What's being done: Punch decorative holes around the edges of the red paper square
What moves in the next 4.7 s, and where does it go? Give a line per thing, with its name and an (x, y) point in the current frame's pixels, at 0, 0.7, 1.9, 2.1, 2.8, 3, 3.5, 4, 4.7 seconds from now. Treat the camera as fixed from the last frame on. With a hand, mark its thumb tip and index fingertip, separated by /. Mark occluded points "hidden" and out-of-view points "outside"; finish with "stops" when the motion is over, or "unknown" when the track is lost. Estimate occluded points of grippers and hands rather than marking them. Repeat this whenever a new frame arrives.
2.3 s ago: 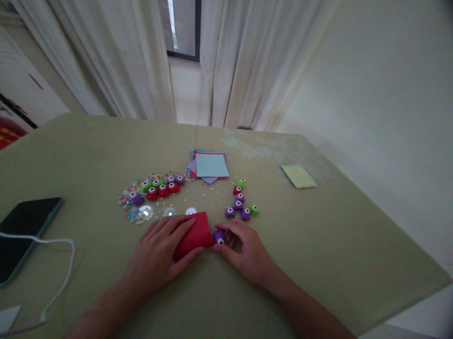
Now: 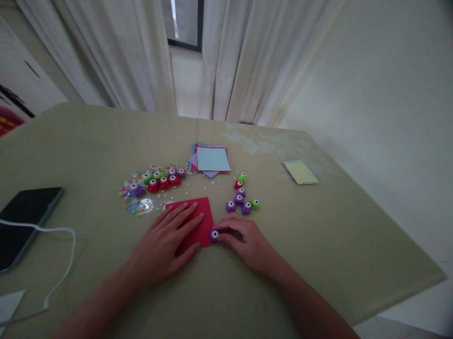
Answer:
right hand: (215, 235)/(211, 231) (215, 236)/(211, 232) (215, 238)/(212, 234) (215, 240)/(212, 235) (206, 245)/(232, 239) (205, 244)/(234, 239) (203, 246)/(235, 235) (201, 245)/(232, 236) (205, 241)/(234, 244)

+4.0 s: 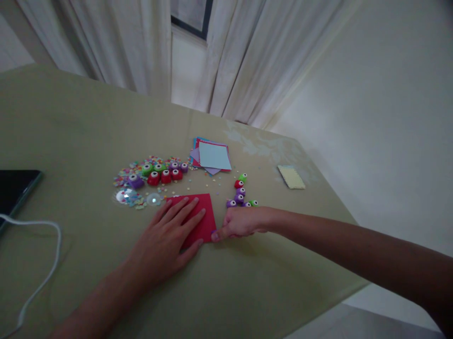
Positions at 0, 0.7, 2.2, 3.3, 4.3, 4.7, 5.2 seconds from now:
red paper square: (191, 219) (191, 220) (192, 225) (191, 229) (193, 227) stops
purple craft punch: (215, 236) (217, 237) (239, 204) (247, 204) stops
purple craft punch: (184, 168) (184, 168) (184, 168) (206, 183) (230, 222) (224, 225) (222, 226)
right hand: (205, 243)/(235, 235) (209, 239)/(235, 242) (236, 205)/(237, 198) (204, 187)/(201, 182) (229, 229)/(226, 218) (226, 231)/(223, 225) (223, 234)/(221, 225)

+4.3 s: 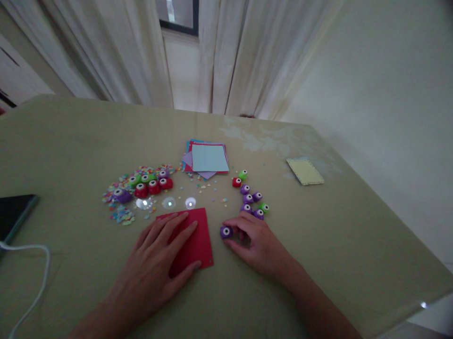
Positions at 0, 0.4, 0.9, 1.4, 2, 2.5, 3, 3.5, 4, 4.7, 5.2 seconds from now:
purple craft punch: (226, 233) (219, 236) (217, 238) (217, 242) (216, 243) (216, 247) (216, 248) (215, 251) (212, 251) (211, 253) (219, 257)
right hand: (226, 240)/(222, 228) (221, 243)/(219, 236) (219, 247)/(216, 236) (218, 250)/(215, 239) (220, 247)/(214, 237) (220, 251)/(213, 242) (220, 251)/(213, 242) (207, 254)/(229, 246) (204, 254)/(235, 253) (202, 253)/(235, 257) (204, 253)/(237, 249)

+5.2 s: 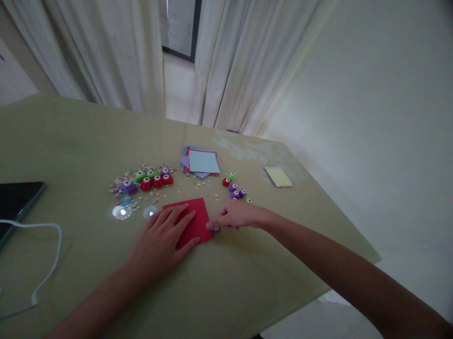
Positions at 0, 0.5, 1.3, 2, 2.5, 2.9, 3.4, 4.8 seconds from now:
purple craft punch: (215, 229) (227, 206) (230, 202) stops
red craft punch: (168, 179) (168, 179) (191, 185) (208, 215) (207, 218) (207, 217) (206, 221) (205, 220)
left hand: (194, 236)/(194, 213) (193, 236)/(195, 212) (188, 240)/(192, 213) (190, 238)/(195, 207) (189, 235)/(194, 208) stops
right hand: (202, 230)/(227, 229) (225, 204)/(232, 204) (193, 186)/(190, 185) (209, 219)/(205, 213) (208, 223)/(204, 215) stops

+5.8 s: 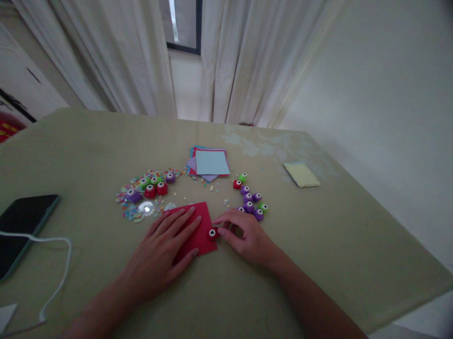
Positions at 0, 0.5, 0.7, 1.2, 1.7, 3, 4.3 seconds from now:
left hand: (193, 246)/(202, 217) (194, 247)/(202, 218) (195, 248)/(202, 218) (195, 248)/(202, 217) (194, 249)/(202, 218) (195, 247)/(202, 218) (206, 248)/(216, 230)
right hand: (219, 230)/(212, 227) (220, 234)/(210, 234) (223, 235)/(210, 231) (222, 242)/(211, 230) (225, 241)/(210, 233) (224, 242)/(210, 235) (220, 239)/(216, 239)

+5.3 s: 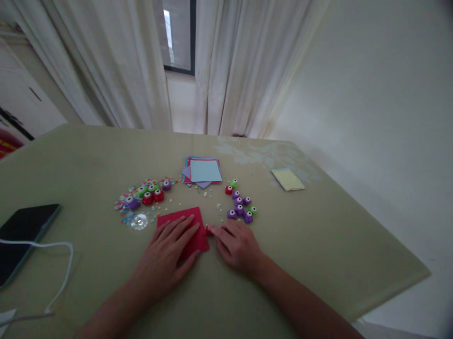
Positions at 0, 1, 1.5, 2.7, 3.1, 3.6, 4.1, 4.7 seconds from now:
red craft punch: (209, 231) (223, 200) stops
red craft punch: (159, 195) (190, 217) (207, 230) (203, 233) stops
right hand: (215, 236)/(208, 226) (193, 205)/(191, 206) (208, 237)/(204, 222) (206, 236)/(201, 228) (206, 237)/(200, 230) stops

